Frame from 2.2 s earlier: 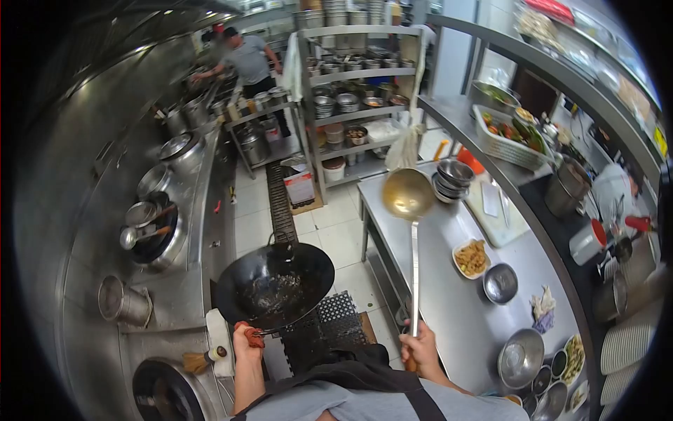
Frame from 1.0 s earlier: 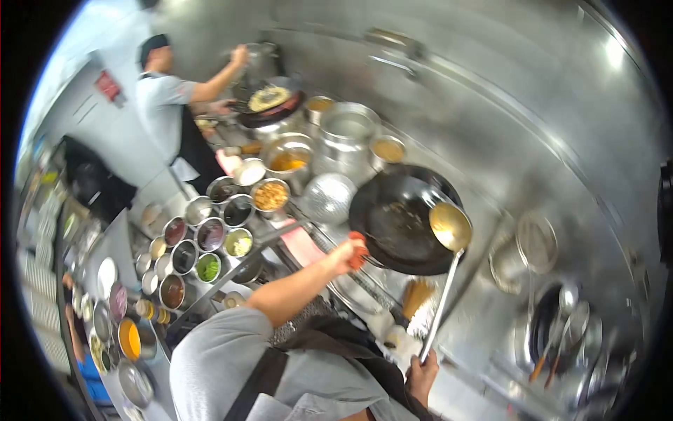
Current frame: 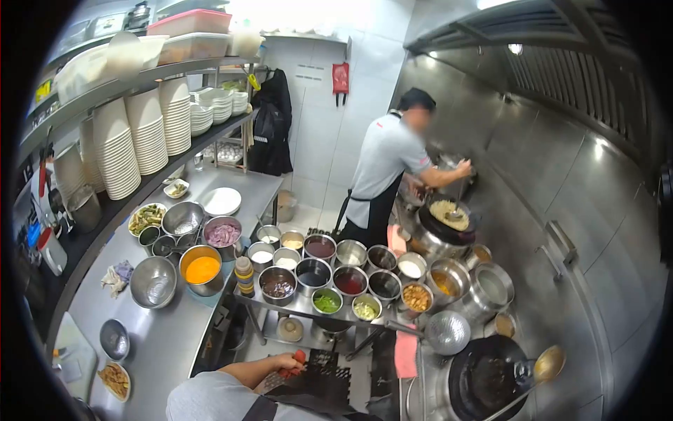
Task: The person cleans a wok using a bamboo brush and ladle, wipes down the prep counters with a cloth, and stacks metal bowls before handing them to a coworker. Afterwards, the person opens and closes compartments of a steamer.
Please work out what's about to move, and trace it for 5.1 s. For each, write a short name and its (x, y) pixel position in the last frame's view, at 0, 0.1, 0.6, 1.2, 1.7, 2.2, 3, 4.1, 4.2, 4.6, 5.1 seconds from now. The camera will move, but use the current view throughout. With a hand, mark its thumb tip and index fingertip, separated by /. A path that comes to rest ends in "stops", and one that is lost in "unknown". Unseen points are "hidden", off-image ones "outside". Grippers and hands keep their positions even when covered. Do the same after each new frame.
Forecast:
long metal ladle with wooden handle: (523, 397) (524, 390) (533, 349) (524, 325) (501, 296) (509, 315) (522, 344) (514, 320) (514, 337) (509, 396) (484, 405)
red cloth: (296, 362) (281, 360) (294, 353) (308, 345) (300, 346) (297, 336) (306, 334) (323, 343) (350, 343) (417, 356) (415, 352)
left hand: (298, 365)/(295, 364) (287, 365)/(287, 364) (284, 372)/(285, 367) (321, 350)/(317, 343) (312, 352)/(307, 346) (309, 338)/(307, 336) (316, 339)/(313, 333) (332, 349)/(328, 339) (357, 347)/(354, 338) (418, 357)/(418, 348) (416, 357)/(411, 348)
right hand: (481, 413)/(482, 414) (492, 405)/(495, 404) (520, 373)/(526, 369) (524, 347)/(527, 343) (496, 304)/(495, 307) (510, 329)/(506, 327) (506, 365)/(516, 360) (514, 333)/(511, 334) (514, 348)/(512, 348) (493, 415)/(499, 412) outside

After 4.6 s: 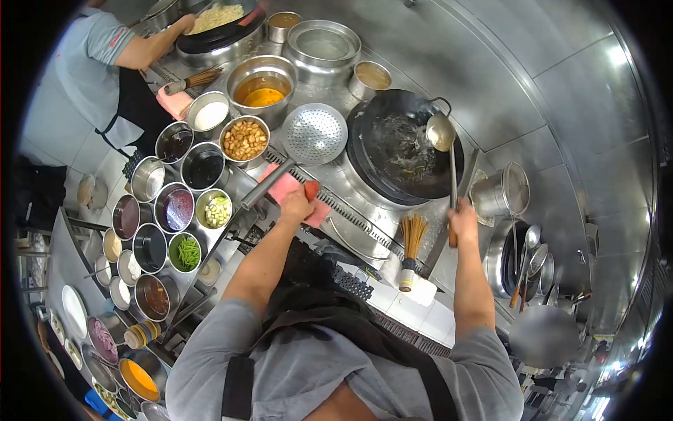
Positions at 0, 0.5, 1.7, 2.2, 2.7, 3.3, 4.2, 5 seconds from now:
long metal ladle with wooden handle: (453, 177) (427, 189) (437, 193) (431, 196) (422, 189) (434, 176) (428, 133) (444, 137)
bamboo wok brush: (411, 248) (411, 248) (411, 248) (411, 248) (411, 248) (425, 250) (435, 136) (439, 146)
left hand: (311, 197)/(301, 187) (310, 203)/(295, 197) (375, 268)/(374, 267) (368, 280)/(367, 283) (415, 216)/(415, 211) (398, 198)/(394, 196) (377, 132)/(373, 133) (401, 138)/(395, 134)
right hand: (452, 209)/(454, 199) (441, 232)/(443, 216) (447, 235)/(451, 218) (438, 227)/(439, 217) (437, 242)/(435, 237) (435, 265)/(433, 259) (454, 157)/(453, 146) (461, 169)/(463, 159)

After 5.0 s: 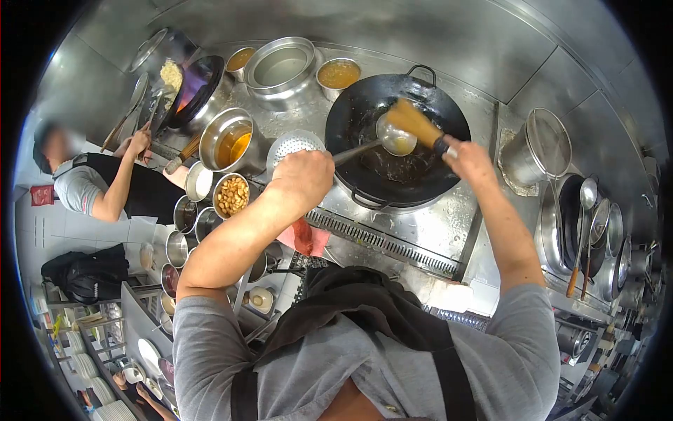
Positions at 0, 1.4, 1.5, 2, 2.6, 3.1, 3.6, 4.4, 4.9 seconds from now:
long metal ladle with wooden handle: (357, 151) (343, 181) (346, 181) (356, 187) (388, 160) (461, 208) (452, 236) stops
bamboo wok brush: (423, 128) (452, 118) (435, 119) (433, 124) (486, 172) (508, 257) (421, 163) (374, 119) (375, 120)
left hand: (320, 168)/(319, 162) (314, 224)/(315, 229) (317, 222)/(316, 230) (322, 216)/(341, 224) (368, 220)/(364, 193) (428, 245)/(433, 221) (388, 252)/(388, 242) (307, 232)/(296, 227) (305, 234)/(294, 227)
right hand: (449, 153)/(449, 138) (474, 158)/(480, 138) (464, 164)/(469, 142) (457, 150)/(461, 133) (504, 215)/(512, 201) (497, 294)/(506, 285) (455, 169)/(455, 153) (395, 130)/(398, 116) (389, 139)/(397, 126)

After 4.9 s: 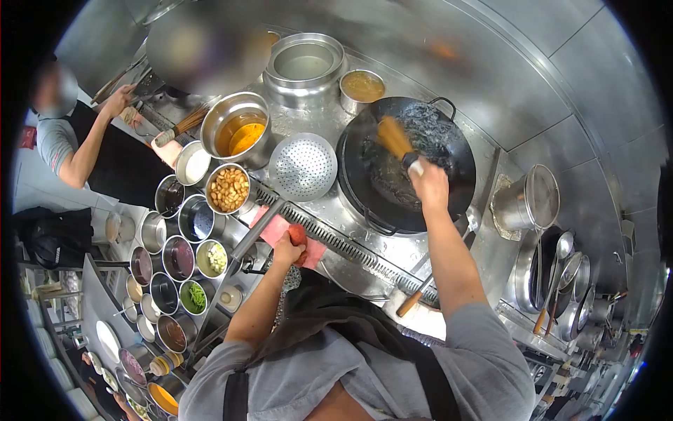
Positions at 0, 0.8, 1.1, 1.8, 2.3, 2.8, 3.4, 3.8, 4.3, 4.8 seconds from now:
black wok: (408, 165) (408, 165) (407, 164) (383, 175) (385, 158) (403, 172) (410, 165) (410, 164) (401, 167) (401, 167)
long metal ladle with wooden handle: (430, 279) (430, 279) (430, 279) (430, 279) (430, 279) (430, 279) (430, 279) (445, 260) (480, 199) (322, 73)
red cloth: (298, 238) (307, 255) (364, 227) (330, 228) (316, 204) (328, 233) (363, 217) (365, 215) (326, 225) (295, 236)
bamboo wok brush: (401, 146) (409, 207) (489, 189) (434, 258) (402, 251) (407, 249) (439, 282) stops
left hand: (301, 244)/(290, 234) (317, 247)/(316, 242) (370, 210)/(370, 216) (337, 222)/(338, 222) (320, 206)/(318, 195) (331, 242)/(329, 225) (372, 214)/(369, 208) (373, 208)/(368, 205) (332, 223)/(322, 217) (297, 241)/(287, 230)
right hand: (415, 171)/(423, 159) (455, 224)/(454, 205) (515, 229)/(520, 217) (461, 304)/(469, 290) (431, 292)/(437, 276) (446, 287)/(449, 273) (432, 320)/(440, 309) (415, 292)/(420, 294) (448, 256)/(452, 258) (335, 96)/(337, 96)

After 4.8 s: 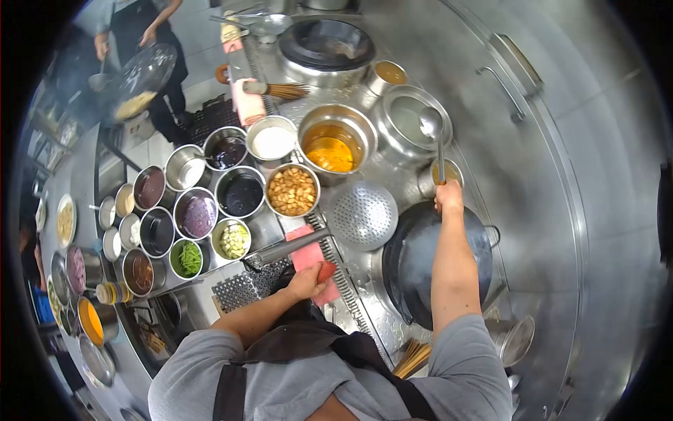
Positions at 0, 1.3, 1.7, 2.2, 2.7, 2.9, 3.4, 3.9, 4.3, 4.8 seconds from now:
long metal ladle with wooden handle: (440, 156) (480, 338) (449, 307) (431, 316) hidden hidden hidden hidden hidden hidden
left hand: (326, 279)/(321, 263) (241, 366)/(238, 361) (270, 353)/(267, 342) (226, 415)/(222, 412) (218, 418)/(215, 412) outside/(213, 418) outside outside outside outside
right hand: (440, 186)/(440, 186) (466, 379)/(475, 368) (443, 361)/(447, 352) (399, 354)/(406, 348) (343, 394)/(356, 385) (307, 385)/(314, 374) (312, 362)/(319, 357) (335, 360)/(339, 356) (304, 364)/(304, 353) (292, 397)/(293, 391)

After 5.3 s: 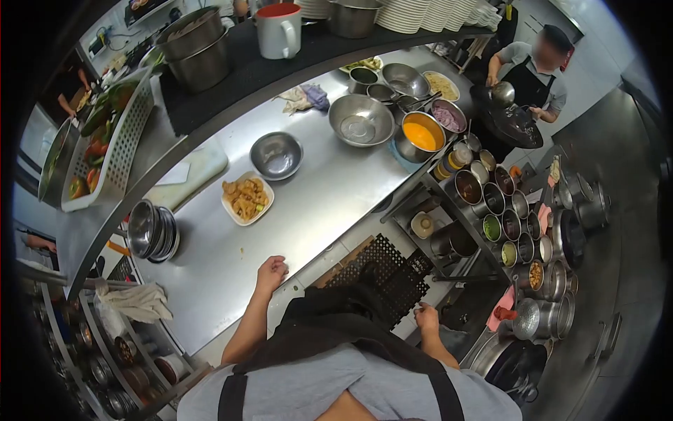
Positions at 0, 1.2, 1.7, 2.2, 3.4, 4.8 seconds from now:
white dish of fried food: (247, 198) (247, 198) (247, 198) (246, 198) hidden (244, 132)
left hand: (283, 264)/(283, 257) (300, 250)/(272, 233) (245, 236)/(244, 235) (237, 216)/(240, 213) (232, 143)/(236, 144) (361, 186)/(346, 175)
right hand: (417, 309)/(421, 301) (425, 251)/(424, 246) (434, 254)/(433, 249) (405, 285)/(407, 280) (392, 288)/(397, 286) (432, 232)/(431, 229)

